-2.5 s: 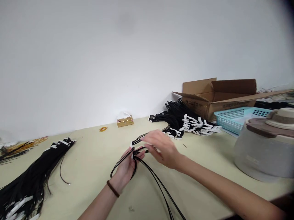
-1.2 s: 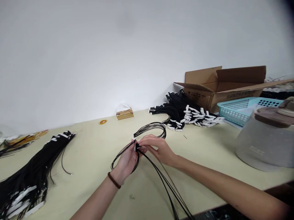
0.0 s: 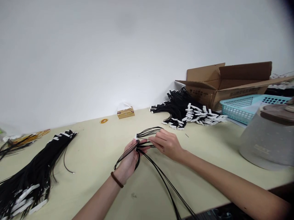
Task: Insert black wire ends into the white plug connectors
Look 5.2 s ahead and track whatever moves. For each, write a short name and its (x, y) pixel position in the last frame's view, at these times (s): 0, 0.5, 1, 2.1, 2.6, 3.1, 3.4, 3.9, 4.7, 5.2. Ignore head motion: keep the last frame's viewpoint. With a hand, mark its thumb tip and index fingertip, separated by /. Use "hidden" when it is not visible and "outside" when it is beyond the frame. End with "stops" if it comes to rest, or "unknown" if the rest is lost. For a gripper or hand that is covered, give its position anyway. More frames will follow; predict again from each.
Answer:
black wire harness with white plug connectors: (138, 146) (139, 146) (143, 148) (145, 150) (140, 147) (141, 147) (139, 146) (138, 146) (140, 145) (141, 146)
left hand: (138, 139)/(144, 141) (137, 139)/(144, 140) (144, 140)/(146, 144) (147, 143)/(146, 150) (140, 141)/(140, 141) (142, 142)/(141, 142) (140, 139)/(141, 140) (137, 140)/(139, 140) (139, 139)/(144, 140) (140, 138)/(145, 140)
right hand: (152, 141)/(150, 141) (152, 142)/(150, 142) (151, 143)/(151, 147) (150, 143)/(151, 148) (150, 147)/(145, 146) (146, 153)/(144, 154) (149, 141)/(145, 143) (168, 117)/(165, 115) (153, 141)/(152, 145) (155, 139)/(156, 146)

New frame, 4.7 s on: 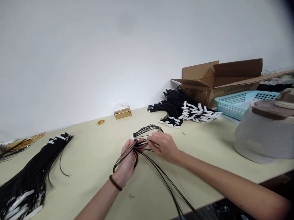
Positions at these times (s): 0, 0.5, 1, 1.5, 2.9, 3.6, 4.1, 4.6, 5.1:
left hand: (135, 139)/(140, 140) (136, 138)/(141, 139) (140, 139)/(143, 143) (140, 141)/(145, 144) (135, 139)/(138, 140) (139, 141)/(140, 142) (138, 140)/(139, 140) (133, 139)/(134, 139) (135, 138)/(141, 139)
right hand: (149, 140)/(149, 144) (151, 138)/(153, 145) (148, 141)/(148, 144) (149, 141)/(150, 146) (154, 136)/(146, 137) (146, 147)/(146, 149) (143, 148)/(142, 149) (167, 114)/(164, 118) (150, 141)/(150, 143)

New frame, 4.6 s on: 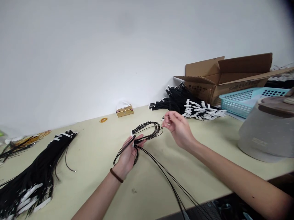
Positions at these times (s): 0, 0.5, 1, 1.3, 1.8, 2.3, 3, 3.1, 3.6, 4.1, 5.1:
black wire harness with white plug connectors: (136, 142) (139, 143) (139, 142) (138, 141) (140, 143) (141, 144) stops
left hand: (135, 137)/(137, 138) (137, 136)/(143, 137) (137, 137)/(144, 137) (137, 136)/(142, 138) (139, 137)/(144, 137) (140, 138)/(145, 137) (139, 137)/(146, 137) (139, 137)/(145, 137) (139, 137)/(145, 137) (140, 138)/(145, 139) (142, 138)/(146, 142)
right hand: (170, 113)/(167, 117) (152, 139)/(152, 141) (152, 140)/(152, 141) (153, 140)/(152, 142) (150, 142)/(151, 144) (149, 143)/(153, 146) (149, 144)/(151, 146) (149, 144)/(151, 146) (150, 142)/(150, 144) (150, 140)/(149, 141) (150, 142)/(149, 144)

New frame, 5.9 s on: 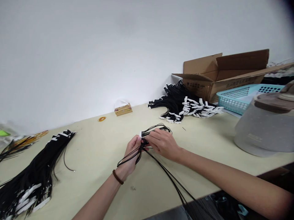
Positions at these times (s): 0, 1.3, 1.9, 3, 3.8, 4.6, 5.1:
left hand: (142, 137)/(144, 143) (138, 135)/(139, 137) (137, 137)/(138, 138) (141, 139)/(140, 139) (140, 138)/(139, 138) (142, 139)/(141, 140) (142, 139)/(141, 141)
right hand: (149, 139)/(148, 142) (158, 122)/(159, 119) (146, 148)/(144, 149) (145, 150)/(140, 151) (144, 150)/(140, 152) (145, 148)/(140, 150) (144, 152)/(145, 151)

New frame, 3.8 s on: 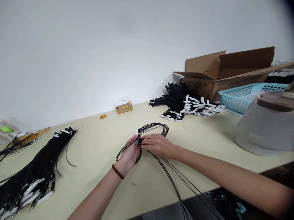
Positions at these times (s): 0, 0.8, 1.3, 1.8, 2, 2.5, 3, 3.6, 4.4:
right hand: (145, 147)/(141, 149) (145, 146)/(141, 147) (145, 149)/(145, 149) (145, 148)/(145, 148) (144, 148)/(144, 148) (156, 120)/(154, 127) unknown

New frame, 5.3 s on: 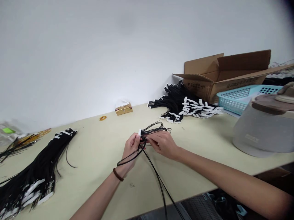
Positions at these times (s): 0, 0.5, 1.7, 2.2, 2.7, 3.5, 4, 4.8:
black wire harness with white plug connectors: (142, 141) (142, 141) (142, 141) (134, 139) (136, 139) (140, 140) stops
left hand: (142, 135)/(143, 141) (141, 136)/(144, 141) (142, 136)/(144, 142) (134, 133)/(135, 133) (137, 134)/(138, 135) (139, 135)/(141, 136) (141, 137)/(142, 137) (139, 136)/(139, 136)
right hand: (149, 138)/(148, 142) (149, 138)/(148, 142) (149, 138)/(147, 142) (151, 133)/(145, 128) (159, 119)/(160, 110) (146, 143)/(145, 143) (147, 143)/(146, 144) (145, 142)/(144, 144)

